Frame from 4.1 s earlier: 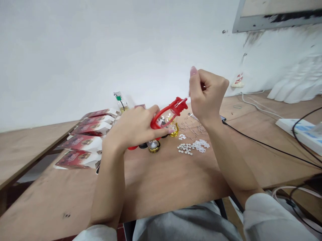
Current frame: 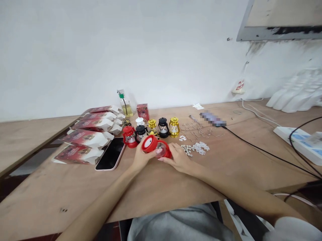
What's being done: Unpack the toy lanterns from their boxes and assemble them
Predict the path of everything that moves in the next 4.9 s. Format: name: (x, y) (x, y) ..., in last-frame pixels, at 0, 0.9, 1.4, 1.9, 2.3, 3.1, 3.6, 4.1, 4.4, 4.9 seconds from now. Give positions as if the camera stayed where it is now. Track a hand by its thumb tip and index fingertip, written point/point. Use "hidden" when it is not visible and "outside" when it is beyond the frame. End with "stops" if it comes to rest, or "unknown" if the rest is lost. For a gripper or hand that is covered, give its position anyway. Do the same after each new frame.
red toy lantern: (157, 147) (158, 157) (161, 162) (161, 161) (163, 162) (162, 161) (157, 156) stops
white battery cover: (148, 142) (163, 158) (166, 163) (166, 162) (167, 164) (167, 163) (162, 155) (163, 157) (162, 155) (162, 154)
left hand: (161, 148)/(155, 139) (165, 160)/(165, 154) (161, 165)/(166, 158) (161, 164)/(166, 156) (161, 166)/(168, 158) (161, 165)/(167, 157) (161, 159)/(161, 151) (161, 159)/(162, 152) (161, 158)/(161, 151) (160, 157)/(160, 149)
right hand: (159, 159)/(165, 153) (163, 163)/(165, 158) (167, 163)/(166, 168) (177, 135)/(176, 137) (178, 133)/(179, 135) (177, 134)/(178, 135) (163, 165)/(162, 161) (163, 163)/(167, 153) (163, 159)/(166, 153) (163, 154)/(165, 152)

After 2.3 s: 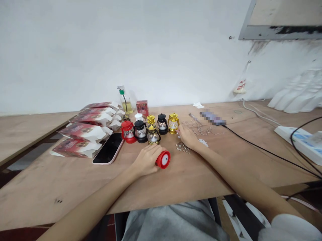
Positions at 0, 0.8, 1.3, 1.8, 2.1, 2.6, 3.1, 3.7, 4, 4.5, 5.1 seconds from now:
red toy lantern: (160, 157) (160, 156) (155, 151) (155, 152) (155, 151) (155, 150) (155, 150) (155, 149) (154, 148) (154, 149) (158, 154)
white battery cover: (165, 159) (164, 158) (159, 150) (160, 152) (160, 151) (160, 150) (159, 150) (159, 149) (157, 148) (159, 150) (162, 154)
left hand: (158, 161)/(166, 154) (158, 161)/(165, 153) (159, 155)/(159, 146) (159, 155)/(160, 147) (159, 154)/(159, 147) (158, 153)/(158, 145) (157, 152)/(156, 145) (157, 152)/(157, 144) (158, 151)/(157, 143) (158, 152)/(158, 143) (165, 157)/(162, 148)
right hand: (177, 131)/(178, 132) (176, 131)/(177, 132) (160, 160)/(159, 155) (160, 157)/(164, 148) (160, 154)/(164, 149) (160, 149)/(163, 148) (161, 148)/(162, 149) (161, 147)/(162, 148) (163, 145)/(163, 148) (162, 152)/(158, 148) (156, 166)/(160, 150)

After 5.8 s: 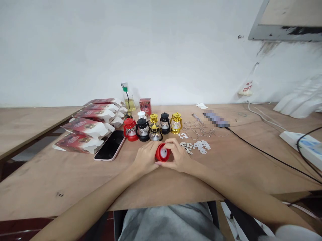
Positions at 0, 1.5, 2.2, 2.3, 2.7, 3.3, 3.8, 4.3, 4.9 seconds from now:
red toy lantern: (159, 152) (160, 152) (156, 148) (156, 148) (155, 150) (157, 150) (158, 149) (158, 151) (155, 144)
white battery cover: (164, 153) (165, 153) (163, 150) (164, 150) (164, 150) (164, 151) (164, 151) (166, 154) (163, 183)
left hand: (163, 156)/(164, 147) (164, 157)/(163, 147) (160, 149)/(162, 142) (160, 148)/(162, 142) (160, 150)/(163, 145) (162, 151)/(165, 145) (159, 151)/(163, 144) (162, 152)/(165, 146) (158, 147)/(159, 139)
right hand: (158, 164)/(162, 149) (159, 165)/(163, 151) (163, 147)/(162, 144) (163, 147)/(162, 144) (164, 150)/(163, 146) (168, 156)/(165, 147) (164, 148)/(164, 145) (164, 152)/(165, 147) (170, 148)/(169, 148)

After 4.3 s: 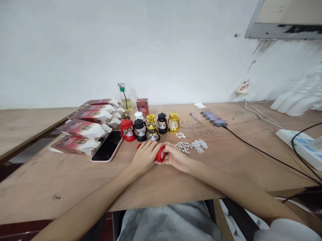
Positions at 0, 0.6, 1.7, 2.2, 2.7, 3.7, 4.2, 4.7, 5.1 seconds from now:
red toy lantern: (155, 151) (153, 144) (153, 146) (153, 147) (153, 147) (155, 149) stops
white battery cover: (163, 154) (160, 183) hidden hidden hidden hidden hidden hidden hidden
left hand: (159, 152)/(162, 146) (155, 148)/(156, 140) (156, 148)/(156, 140) (157, 149)/(157, 140) (156, 149)/(157, 141) (159, 152)/(160, 143) (161, 149)/(162, 142) (164, 148)/(164, 142) (164, 152)/(164, 145)
right hand: (161, 152)/(162, 147) (167, 148)/(166, 148) (154, 178)/(153, 177) outside unknown

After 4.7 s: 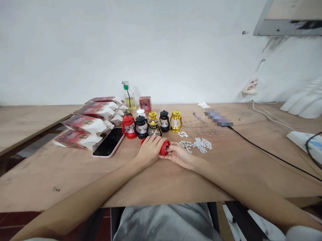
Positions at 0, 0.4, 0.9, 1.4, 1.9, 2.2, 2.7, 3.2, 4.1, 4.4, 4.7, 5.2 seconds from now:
right hand: (166, 150)/(167, 146) (165, 149)/(166, 147) (164, 151)/(164, 148) (165, 152)/(165, 150) (164, 150)/(165, 149) (165, 151)/(167, 149) (167, 151)/(167, 148) (170, 150)/(171, 147) (169, 147)/(166, 148) (159, 162)/(162, 158) (157, 164)/(164, 157) (166, 152)/(170, 151)

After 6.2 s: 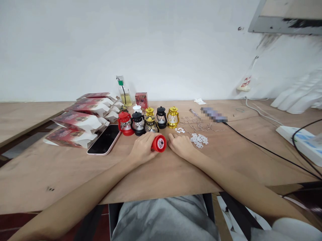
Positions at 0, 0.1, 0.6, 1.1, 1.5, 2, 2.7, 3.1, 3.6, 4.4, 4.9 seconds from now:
red toy lantern: (157, 143) (157, 143) (157, 143) (157, 143) (157, 143) (153, 141) (160, 146) (162, 147) (170, 129) (165, 125) (165, 125)
left hand: (158, 147)/(161, 137) (158, 147)/(161, 137) (158, 147)/(161, 138) (158, 147)/(161, 138) (158, 147)/(161, 138) (154, 145)/(160, 137) (162, 147)/(166, 139) (163, 149)/(176, 148) (159, 147)/(169, 144) stops
right hand: (170, 140)/(171, 140) (169, 140)/(171, 140) (170, 140)/(171, 140) (170, 140)/(170, 140) (170, 139)/(170, 139) (169, 140)/(169, 139) (167, 142)/(163, 139) (164, 140)/(161, 137) (170, 130)/(174, 123) (173, 127)/(176, 124) (169, 137)/(169, 135)

